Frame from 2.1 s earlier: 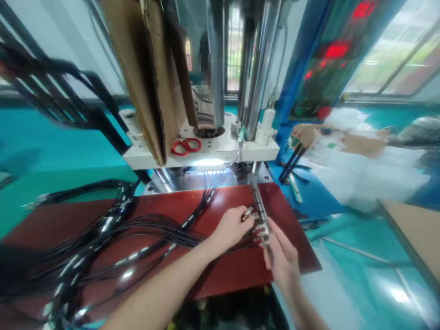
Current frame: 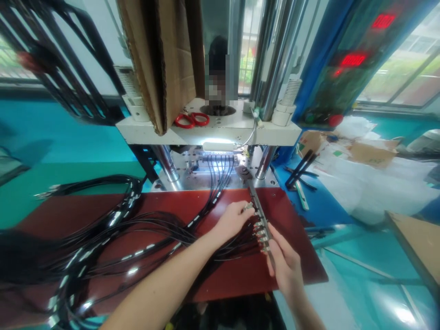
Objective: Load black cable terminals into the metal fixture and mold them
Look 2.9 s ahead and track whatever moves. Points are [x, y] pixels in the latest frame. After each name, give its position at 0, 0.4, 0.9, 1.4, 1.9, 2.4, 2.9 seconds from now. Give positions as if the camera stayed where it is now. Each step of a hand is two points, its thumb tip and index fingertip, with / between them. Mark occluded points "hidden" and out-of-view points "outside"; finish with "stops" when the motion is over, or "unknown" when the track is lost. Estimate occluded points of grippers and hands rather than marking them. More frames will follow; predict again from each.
metal fixture bar: [261, 223] [263, 222] [258, 220] [259, 222] [259, 221] [257, 221] [251, 220]
bunch of black cables with terminals: [232, 247] [232, 247] [227, 248] [227, 249] [227, 248] [226, 250] [222, 255]
left hand: [252, 208]/[251, 216] [255, 208]/[247, 215] [254, 209]/[244, 211] [243, 203]/[241, 208] [244, 205]/[242, 210] [247, 209]/[245, 207] [242, 218]/[238, 224]
right hand: [270, 240]/[268, 224] [273, 242]/[271, 225] [268, 242]/[265, 226] [270, 242]/[267, 226] [269, 243]/[266, 226] [267, 241]/[264, 226] [261, 242]/[258, 226]

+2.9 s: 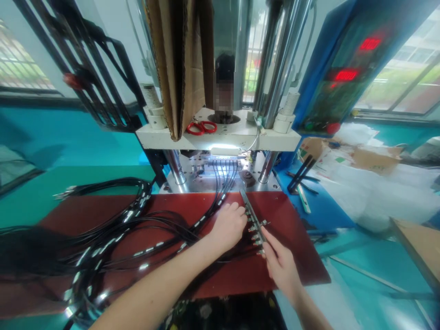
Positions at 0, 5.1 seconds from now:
metal fixture bar: [254, 221] [268, 247]
metal fixture bar: [223, 162] [278, 188]
bunch of black cables with terminals: [210, 213] [265, 207]
right hand: [264, 242]/[261, 228] [304, 191]/[304, 196]

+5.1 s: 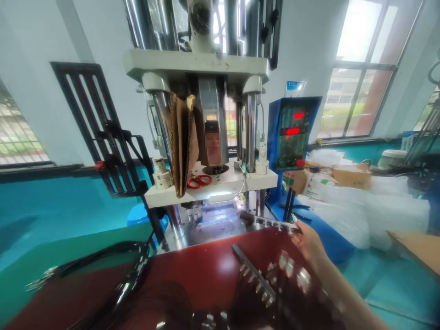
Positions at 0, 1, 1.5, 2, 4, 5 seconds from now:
metal fixture bar: [272, 223] [279, 257] [286, 256] stops
bunch of black cables with terminals: [232, 303] [232, 303] [232, 303] [232, 303] [210, 308] [215, 232]
bunch of black cables with terminals: [265, 246] [261, 245] [261, 248] [254, 244] outside hidden
right hand: [294, 221]/[296, 227] [299, 257]/[295, 259] [325, 248]/[324, 249] [298, 305]/[282, 292] unknown

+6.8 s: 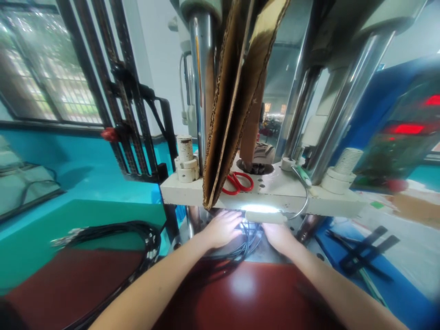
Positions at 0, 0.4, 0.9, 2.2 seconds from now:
left hand: [242, 233]/[246, 220] [256, 234]/[256, 219] [257, 232]/[255, 218] [258, 229]/[255, 213]

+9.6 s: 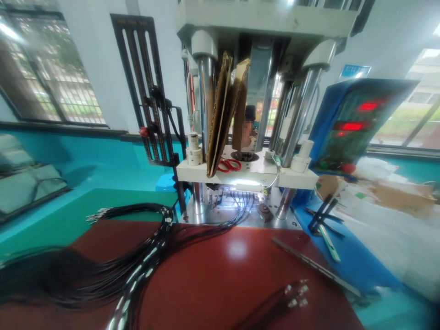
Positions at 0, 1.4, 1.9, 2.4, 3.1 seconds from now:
bunch of black cables with terminals: [265, 312] [265, 312] [265, 312] [258, 324] [269, 312]

